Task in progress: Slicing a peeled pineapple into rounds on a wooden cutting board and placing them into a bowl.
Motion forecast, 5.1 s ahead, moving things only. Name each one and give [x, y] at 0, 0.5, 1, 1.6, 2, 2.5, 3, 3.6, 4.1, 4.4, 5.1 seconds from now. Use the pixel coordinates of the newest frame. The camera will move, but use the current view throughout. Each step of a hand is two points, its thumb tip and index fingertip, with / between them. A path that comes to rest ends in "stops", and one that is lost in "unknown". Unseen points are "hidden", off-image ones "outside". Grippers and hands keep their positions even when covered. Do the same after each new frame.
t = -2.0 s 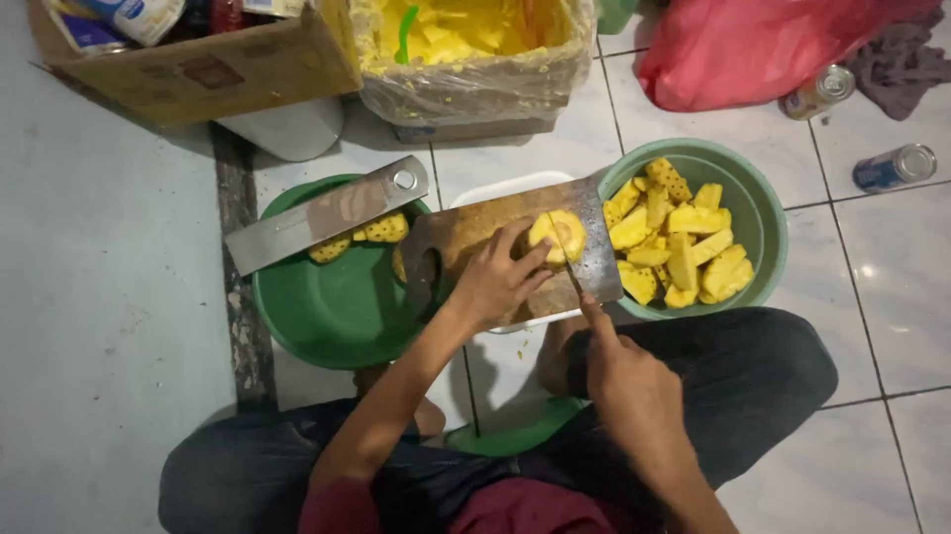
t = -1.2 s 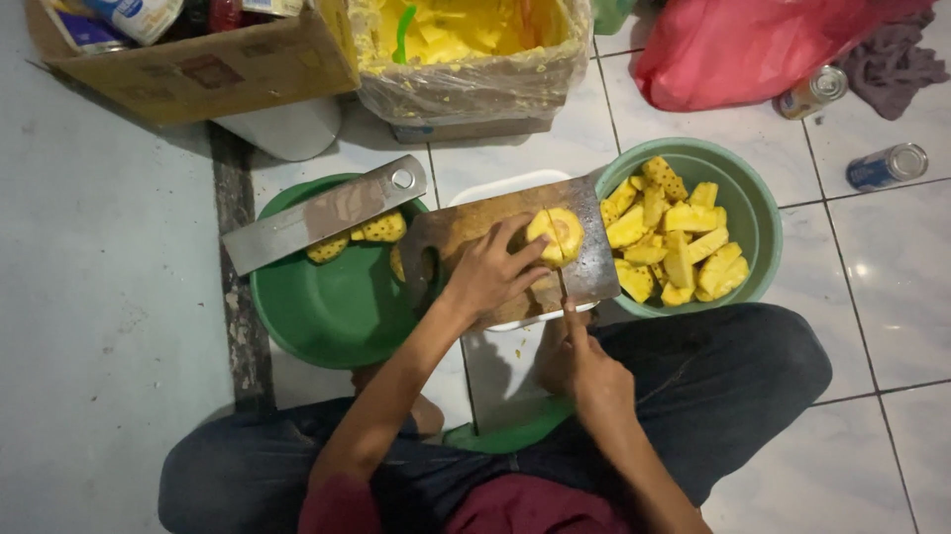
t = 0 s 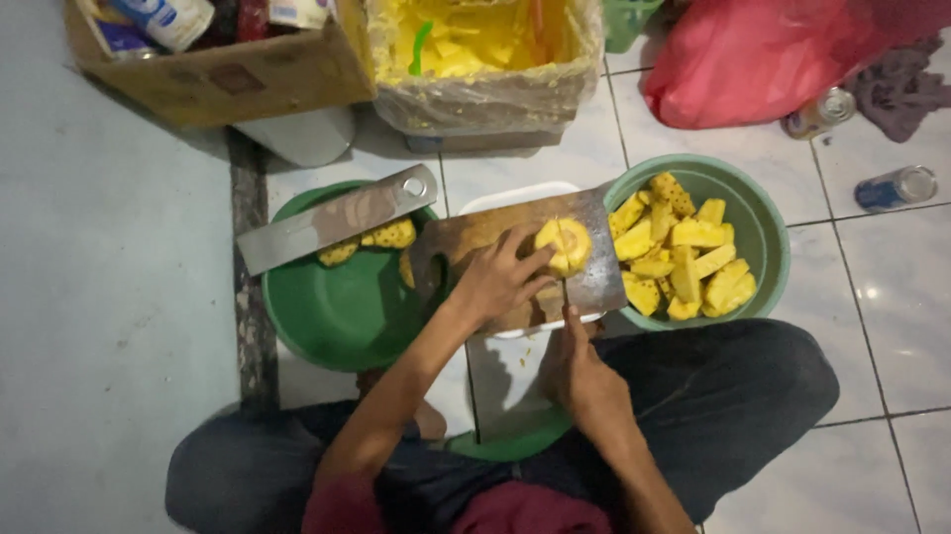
kitchen knife with pink handle: [566, 291] [567, 294] [570, 289] [572, 289] [569, 289] [567, 292] [574, 286] [562, 280] [542, 287] [538, 287] [533, 281]
large peeled pineapple chunk: [563, 246] [563, 248] [561, 247] [562, 247] [557, 239] [560, 244] [559, 246] [551, 237] [524, 243] [521, 243] [510, 235]
left hand: [546, 278]/[552, 249] [549, 279]/[552, 252] [547, 277]/[550, 249] [548, 277]/[552, 251] [549, 272]/[550, 242] [548, 276]/[552, 247] [550, 278]/[552, 249] [535, 278]/[537, 239] [517, 280]/[515, 242] [519, 283]/[513, 248] [517, 273]/[499, 239]
right hand: [554, 366]/[578, 313] [556, 363]/[579, 317] [581, 373]/[582, 312] [582, 351]/[583, 317] [571, 338]/[572, 310] [565, 345]/[578, 312] [587, 352]/[589, 308] [568, 337]/[567, 293] [553, 342]/[550, 301] [546, 365]/[548, 308] [562, 352]/[562, 312]

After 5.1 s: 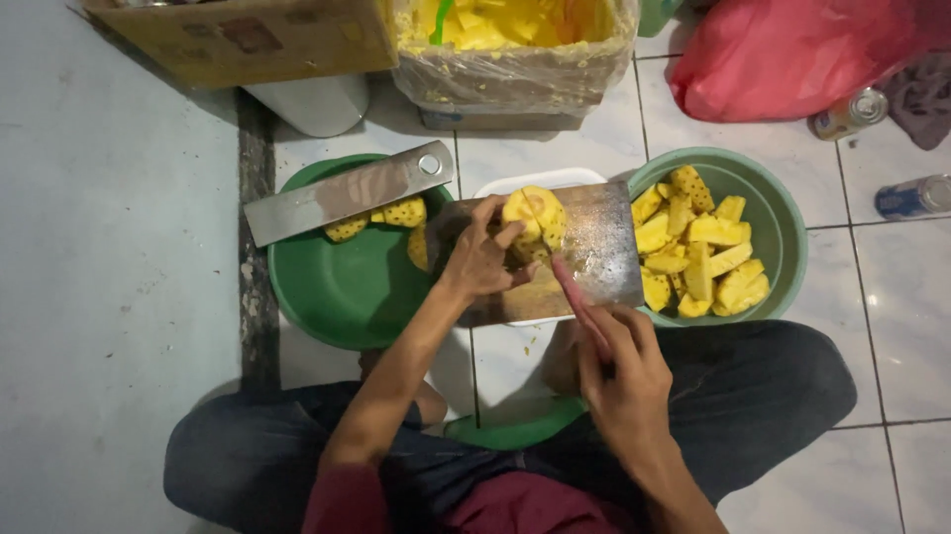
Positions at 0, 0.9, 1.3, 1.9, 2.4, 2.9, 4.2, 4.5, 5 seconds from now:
large peeled pineapple chunk: [533, 221] [548, 240] stops
left hand: [537, 261]/[523, 225] [543, 270]/[537, 259] [548, 280]/[541, 257] [544, 277]/[539, 255] [544, 272]/[541, 254] stops
right hand: [587, 346]/[591, 306] [597, 342]/[585, 276] [600, 324]/[598, 289] [557, 346]/[569, 314] [563, 360]/[572, 302] [603, 350]/[603, 320] [565, 359]/[574, 317] [565, 347]/[568, 296] [560, 319]/[568, 304]

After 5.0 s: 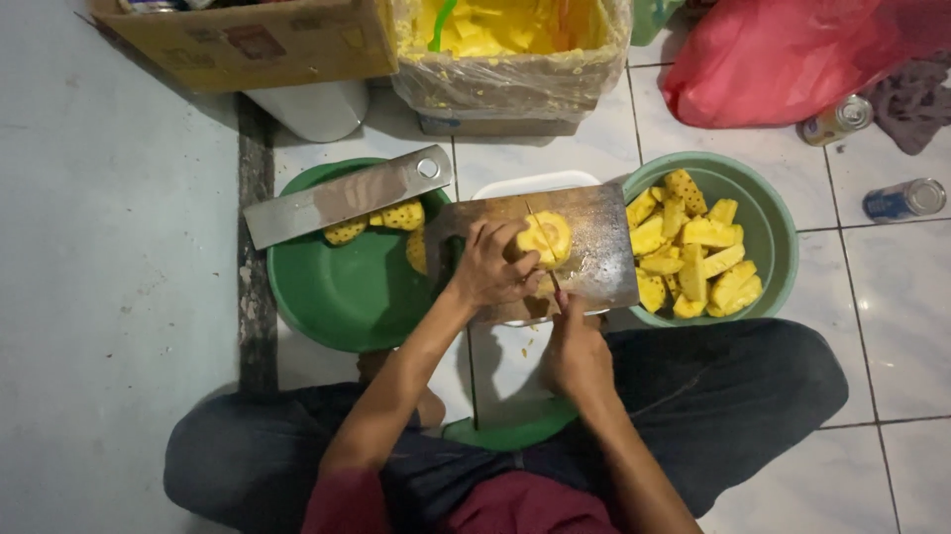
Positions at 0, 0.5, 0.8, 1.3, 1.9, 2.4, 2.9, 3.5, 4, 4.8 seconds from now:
kitchen knife with pink handle: [554, 280] [570, 270] [561, 276] [568, 275] [569, 273] [569, 276] [565, 275] [576, 272] [585, 273] [589, 267]
large peeled pineapple chunk: [544, 239] [543, 232] [543, 234] [546, 235] [547, 233] [547, 233] [546, 231] [551, 238] [563, 241] [560, 245]
left hand: [543, 272]/[539, 252] [549, 267]/[538, 249] [550, 269]/[540, 252] [551, 269]/[543, 252] [551, 270]/[541, 250] [551, 264]/[543, 246] [549, 263]/[542, 245] [556, 274]/[548, 257] [559, 274]/[557, 256] [566, 271]/[561, 259]
right hand: [555, 320]/[564, 306] [580, 300]/[595, 301] [567, 303]/[577, 309] [575, 306]/[589, 312] [575, 306]/[595, 305] [573, 304]/[585, 310] [570, 298]/[579, 306] [594, 295]/[614, 301] [612, 314]/[625, 313] [635, 313]/[641, 289]

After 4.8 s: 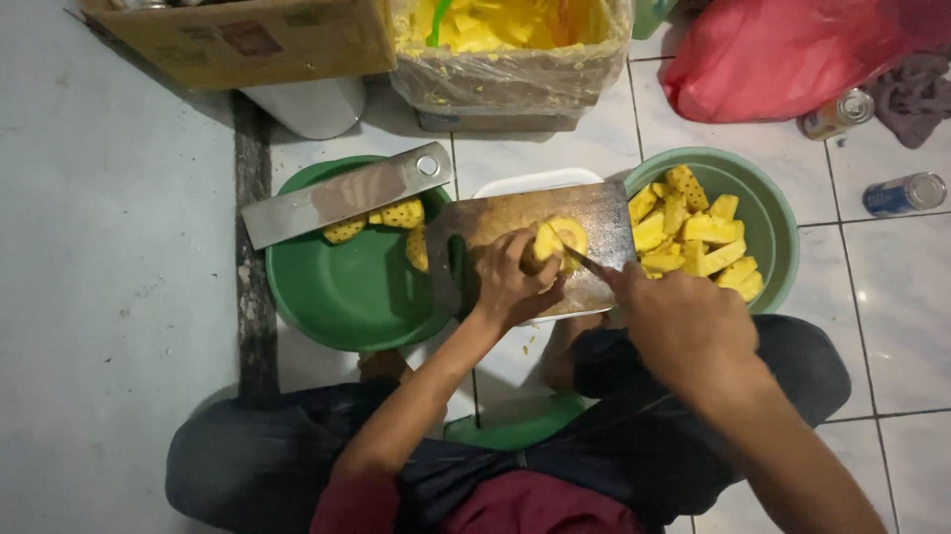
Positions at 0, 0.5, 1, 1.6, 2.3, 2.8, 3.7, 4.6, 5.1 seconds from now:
kitchen knife with pink handle: [590, 264] [609, 285] [658, 277] [589, 280] [588, 289] [591, 294] [619, 302] [596, 292] [595, 298]
large peeled pineapple chunk: [560, 242] [562, 247] [549, 234] [551, 241] [550, 238] [548, 239] [550, 238] [541, 227] [546, 236]
left hand: [567, 269]/[561, 256] [563, 275]/[559, 258] [552, 261]/[540, 241] [551, 270]/[539, 241] [549, 270]/[538, 242] [547, 268]/[538, 241] [546, 267]/[538, 238] [538, 262]/[530, 230] [548, 265]/[534, 238]
right hand: [637, 310]/[642, 285] [656, 350]/[662, 309] [694, 350]/[708, 305] [615, 342]/[620, 309] [617, 352]/[618, 319] [620, 357]/[622, 326] [649, 378]/[652, 336] [626, 349]/[624, 310] [632, 370]/[631, 329]

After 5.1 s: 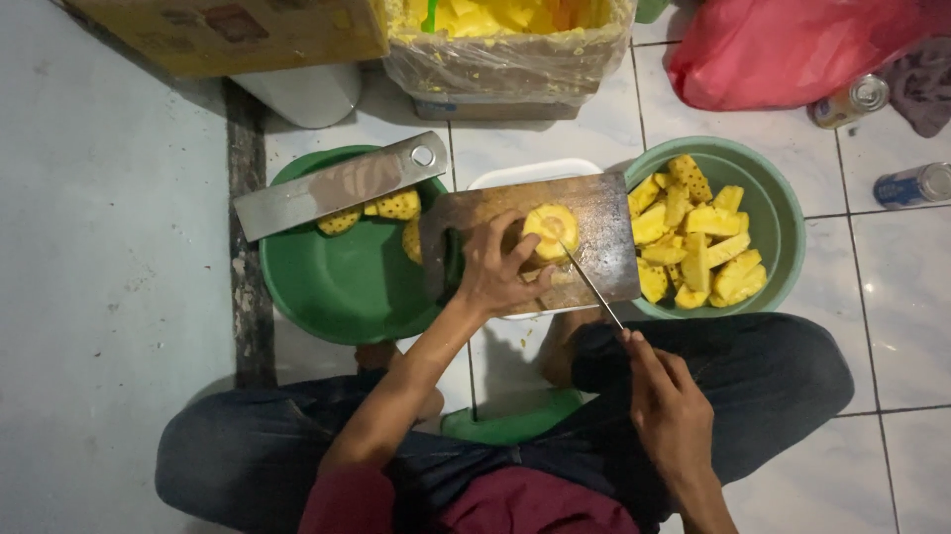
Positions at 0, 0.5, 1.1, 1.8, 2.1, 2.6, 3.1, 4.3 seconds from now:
kitchen knife with pink handle: [600, 298] [598, 299] [588, 285] [572, 275] [575, 277] [564, 274] stops
left hand: [552, 263]/[537, 236] [548, 263]/[536, 236] [556, 273]/[538, 235] [561, 270]/[543, 243] [561, 270]/[546, 242] [552, 268]/[557, 231] [554, 258]/[554, 223] [561, 258]/[559, 222]
right hand: [637, 373]/[637, 331] [628, 362]/[629, 326] [619, 349]/[619, 311] [600, 329]/[582, 284] [603, 337]/[585, 281] [576, 335]/[575, 282] [589, 336]/[577, 275] [578, 332]/[572, 276]

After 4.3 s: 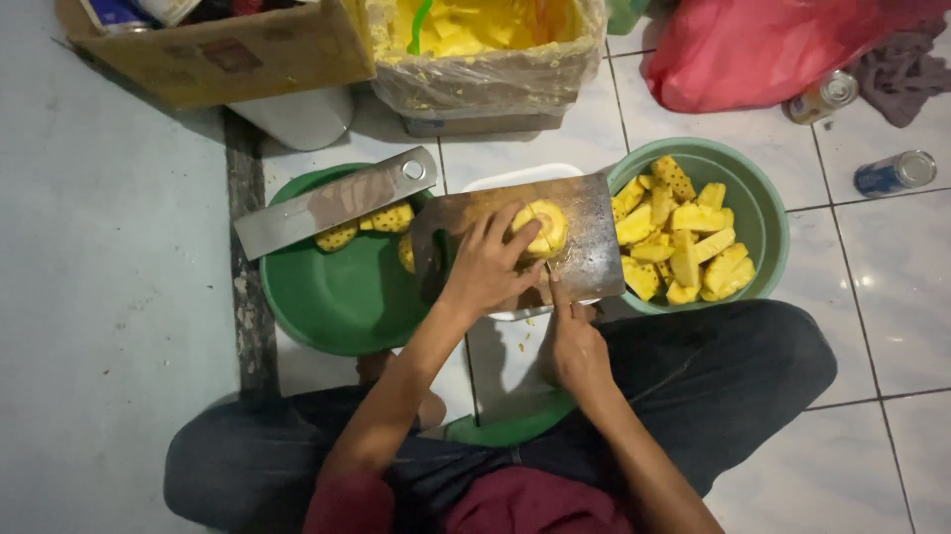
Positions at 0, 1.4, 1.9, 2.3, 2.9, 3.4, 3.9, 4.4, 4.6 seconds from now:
kitchen knife with pink handle: [550, 273] [565, 272] [578, 290] [565, 282] [562, 280] [562, 279] [565, 282] [574, 287] [576, 289]
right hand: [566, 331]/[557, 277] [610, 334]/[580, 285] [612, 378]/[599, 308] [594, 348]/[578, 289] [594, 347]/[577, 292] [583, 346]/[570, 292] [591, 342]/[583, 290] [606, 346]/[591, 292] [608, 346]/[595, 297]

